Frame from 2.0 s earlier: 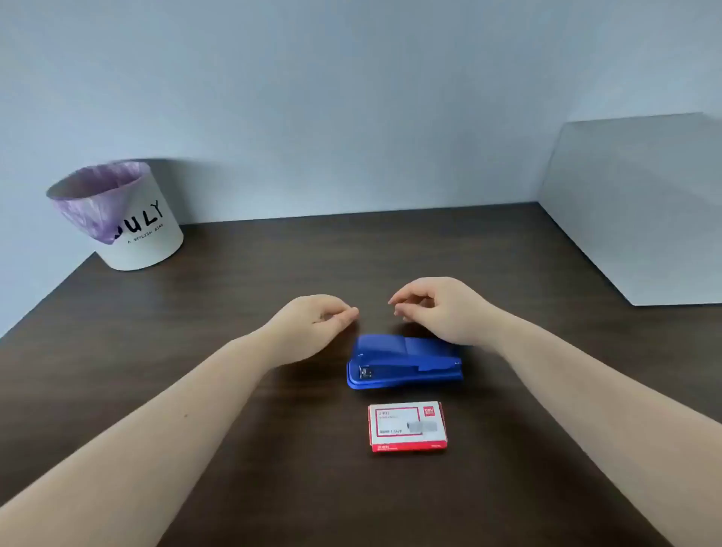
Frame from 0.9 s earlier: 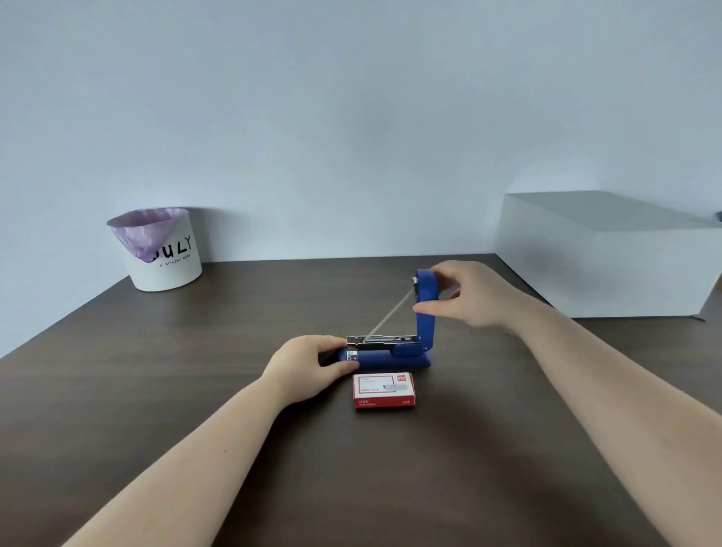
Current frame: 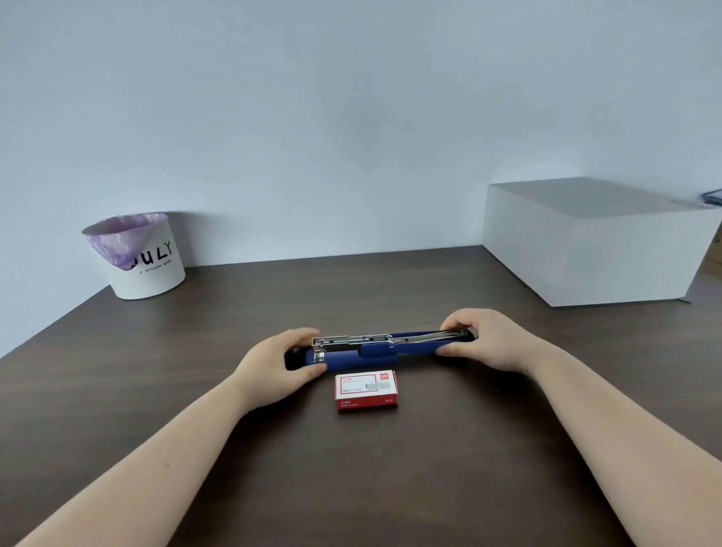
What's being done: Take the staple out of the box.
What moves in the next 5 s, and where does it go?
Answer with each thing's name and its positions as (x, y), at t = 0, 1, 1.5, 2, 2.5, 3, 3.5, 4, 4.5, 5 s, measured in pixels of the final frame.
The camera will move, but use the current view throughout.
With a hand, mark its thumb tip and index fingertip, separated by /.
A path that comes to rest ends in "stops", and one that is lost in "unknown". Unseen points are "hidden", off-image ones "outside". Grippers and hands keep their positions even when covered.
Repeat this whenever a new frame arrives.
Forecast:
blue stapler: (381, 347) (354, 352) stops
red and white staple box: (365, 389) (372, 353) (370, 353) (364, 348) (361, 345) (355, 348) (356, 365) (350, 346) (349, 352) (350, 363)
silver strip of staples: hidden hidden hidden hidden hidden (389, 358) (387, 376) (431, 332) hidden hidden
left hand: (326, 368)/(321, 334) (389, 375)/(377, 337) (384, 373)/(373, 338) (375, 371)/(364, 335) (361, 364)/(356, 335) (352, 359)/(345, 332) (355, 378)/(353, 345) (341, 361)/(335, 339) (344, 368)/(336, 340) (352, 377)/(345, 342)
right hand: (437, 352)/(441, 341) (400, 340)/(387, 348) (406, 349)/(385, 333) (399, 342)/(393, 325) (406, 359)/(395, 326) (396, 372)/(387, 339) (389, 371)/(387, 373) (438, 333)/(422, 314) (399, 340)/(391, 349) (382, 355)/(374, 350)

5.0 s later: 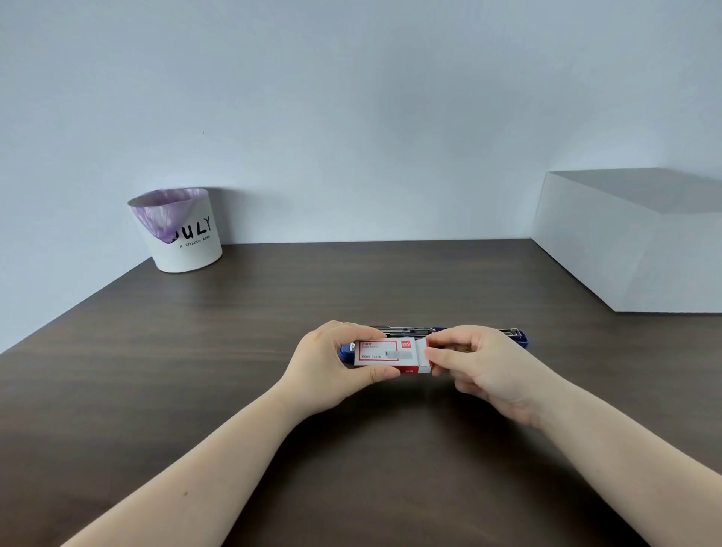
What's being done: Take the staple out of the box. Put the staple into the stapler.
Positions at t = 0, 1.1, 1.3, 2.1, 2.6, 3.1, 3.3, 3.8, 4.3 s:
blue stapler: (420, 334) (420, 334) (420, 334) (420, 334) (420, 334) (420, 334) (420, 334) (377, 350) (369, 351)
red and white staple box: (390, 355) (393, 364) (394, 365) (396, 375) stops
silver strip of staples: hidden hidden hidden (457, 333) (438, 326) (445, 313) (423, 317) hidden hidden
left hand: (394, 371)/(387, 333) (401, 387)/(393, 346) (401, 388)/(394, 349) (360, 326)/(370, 336) (344, 315)/(355, 326) (351, 324)/(356, 327) (351, 327)/(359, 323) (358, 355)/(361, 322) (358, 354)/(361, 323)
right hand: (426, 350)/(417, 343) (448, 356)/(428, 335) (446, 350)/(433, 336) (455, 329)/(435, 326) (429, 313)/(424, 319) (432, 318)/(428, 311) (420, 317)/(413, 314) (393, 327)/(386, 323) (387, 330)/(382, 322)

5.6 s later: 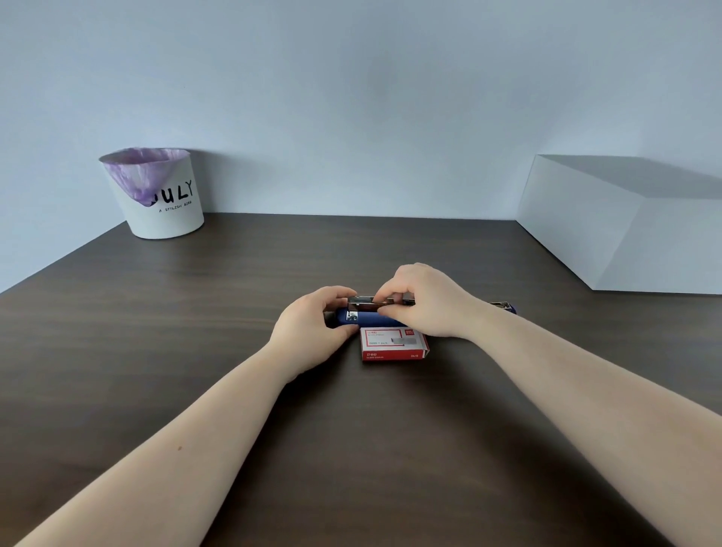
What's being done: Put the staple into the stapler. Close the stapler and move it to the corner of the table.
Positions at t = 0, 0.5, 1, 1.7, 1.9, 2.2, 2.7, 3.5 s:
blue stapler: (372, 315) (412, 313) (408, 306) (383, 306) (386, 295) (423, 268) (503, 227) (518, 214)
left hand: (353, 326)/(356, 294) (357, 328)/(354, 298) (357, 328)/(355, 300) (314, 300)/(317, 297) (333, 277)/(325, 292) (360, 259)/(352, 271) (428, 241)/(420, 249) (444, 242)/(435, 249)
right hand: (377, 304)/(369, 301) (466, 325)/(469, 313) (405, 276)/(388, 233) (389, 304)/(394, 299) (390, 290)/(404, 291) (430, 263)/(442, 266) (513, 225)/(521, 227) (518, 215)/(527, 216)

